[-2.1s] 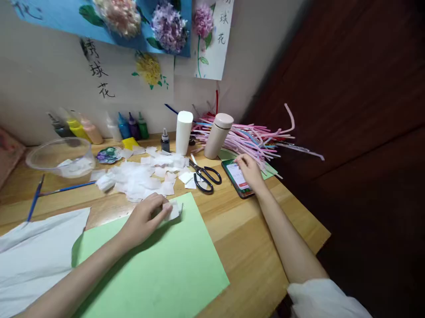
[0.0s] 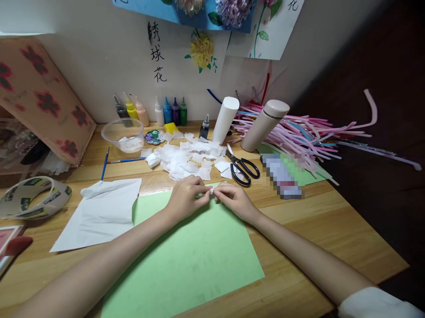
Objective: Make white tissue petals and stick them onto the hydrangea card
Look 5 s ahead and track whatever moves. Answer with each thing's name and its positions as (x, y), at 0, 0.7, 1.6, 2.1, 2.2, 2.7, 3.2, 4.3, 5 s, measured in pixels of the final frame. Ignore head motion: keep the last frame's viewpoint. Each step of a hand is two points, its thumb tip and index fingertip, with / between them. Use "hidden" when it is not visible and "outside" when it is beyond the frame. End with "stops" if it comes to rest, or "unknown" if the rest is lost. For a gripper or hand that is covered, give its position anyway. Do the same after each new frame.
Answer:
left hand: (211, 192)/(214, 192) (211, 192)/(214, 193) (197, 179)/(193, 188) (211, 191)/(211, 189) (211, 191)/(211, 190) (211, 190)/(211, 189) (211, 191)/(211, 190) (201, 183)/(200, 176) (204, 183)/(205, 186)
right hand: (214, 192)/(214, 201) (214, 194)/(210, 196) (219, 186)/(218, 191) (216, 190)/(213, 195) (216, 191)/(212, 194) (215, 192)/(211, 194) (215, 192)/(212, 194) (219, 186)/(216, 183) (218, 189)/(215, 182)

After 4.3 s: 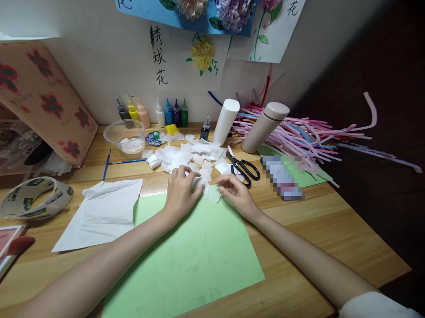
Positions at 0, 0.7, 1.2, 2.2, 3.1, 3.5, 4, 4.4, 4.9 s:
white tissue square: (212, 193) (212, 187) (214, 189) (204, 183) (207, 185) (205, 182) (204, 181) (201, 181) (205, 183)
left hand: (202, 184)/(200, 177) (205, 184)/(206, 187) (209, 190)/(207, 187) (201, 185)/(199, 189) (202, 186)/(199, 189) (202, 185)/(200, 188) (200, 176)/(199, 180) (201, 181)/(201, 175) (204, 184)/(202, 186)
right hand: (220, 188)/(216, 184) (218, 191)/(216, 183) (217, 190)/(215, 198) (207, 181)/(214, 196) (207, 182)/(213, 197) (205, 185)/(213, 197) (204, 184)/(206, 178) (206, 181)/(206, 189) (208, 180)/(212, 195)

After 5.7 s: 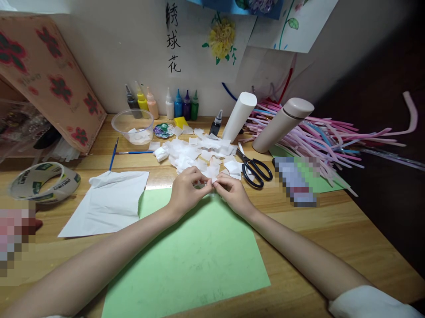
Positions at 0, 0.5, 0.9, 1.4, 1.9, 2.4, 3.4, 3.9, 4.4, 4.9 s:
white tissue square: (213, 181) (213, 181) (212, 181) (208, 188) hidden hidden hidden hidden hidden hidden
white tissue square: hidden hidden hidden hidden hidden (228, 175) (217, 174) (217, 178) stops
left hand: (211, 181)/(209, 185) (211, 181)/(209, 186) (212, 183)/(213, 181) (192, 163)/(190, 157) (204, 181)/(211, 184) (204, 184)/(212, 188) (210, 176)/(208, 178) (210, 183)/(212, 183) stops
right hand: (213, 183)/(212, 190) (214, 183)/(212, 191) (214, 183)/(210, 190) (217, 176)/(213, 173) (224, 175)/(217, 170) (235, 166)/(231, 162) (226, 171)/(227, 156) (223, 177)/(222, 187) (220, 179)/(217, 185) (218, 181)/(215, 186)

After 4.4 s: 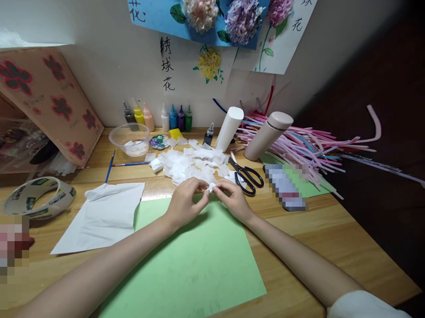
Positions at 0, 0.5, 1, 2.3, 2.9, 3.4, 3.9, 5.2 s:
left hand: (208, 193)/(208, 190) (206, 191)/(207, 193) (190, 178)/(191, 186) (208, 192)/(206, 193) stops

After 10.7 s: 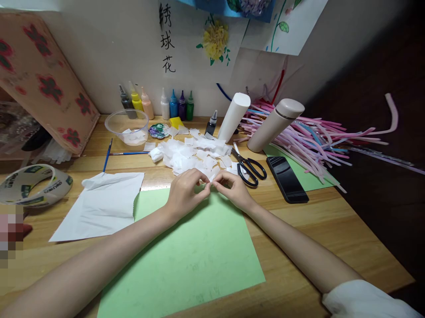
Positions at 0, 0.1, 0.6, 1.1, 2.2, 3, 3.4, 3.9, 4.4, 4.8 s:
left hand: (208, 184)/(207, 184) (207, 182)/(205, 182) (188, 165)/(185, 161) (181, 161)/(179, 154) (209, 182)/(206, 174) (205, 177)/(207, 170) (199, 185)/(206, 175) (207, 186)/(202, 184) (211, 180)/(208, 182) (209, 183)/(204, 188)
right hand: (212, 183)/(214, 186) (213, 182)/(214, 185) (215, 180)/(217, 183) (215, 182)/(216, 187) (214, 183)/(214, 185) (214, 181)/(213, 186) (214, 191)/(213, 191) (223, 173)/(222, 179) (217, 179)/(214, 192) (212, 183)/(214, 188)

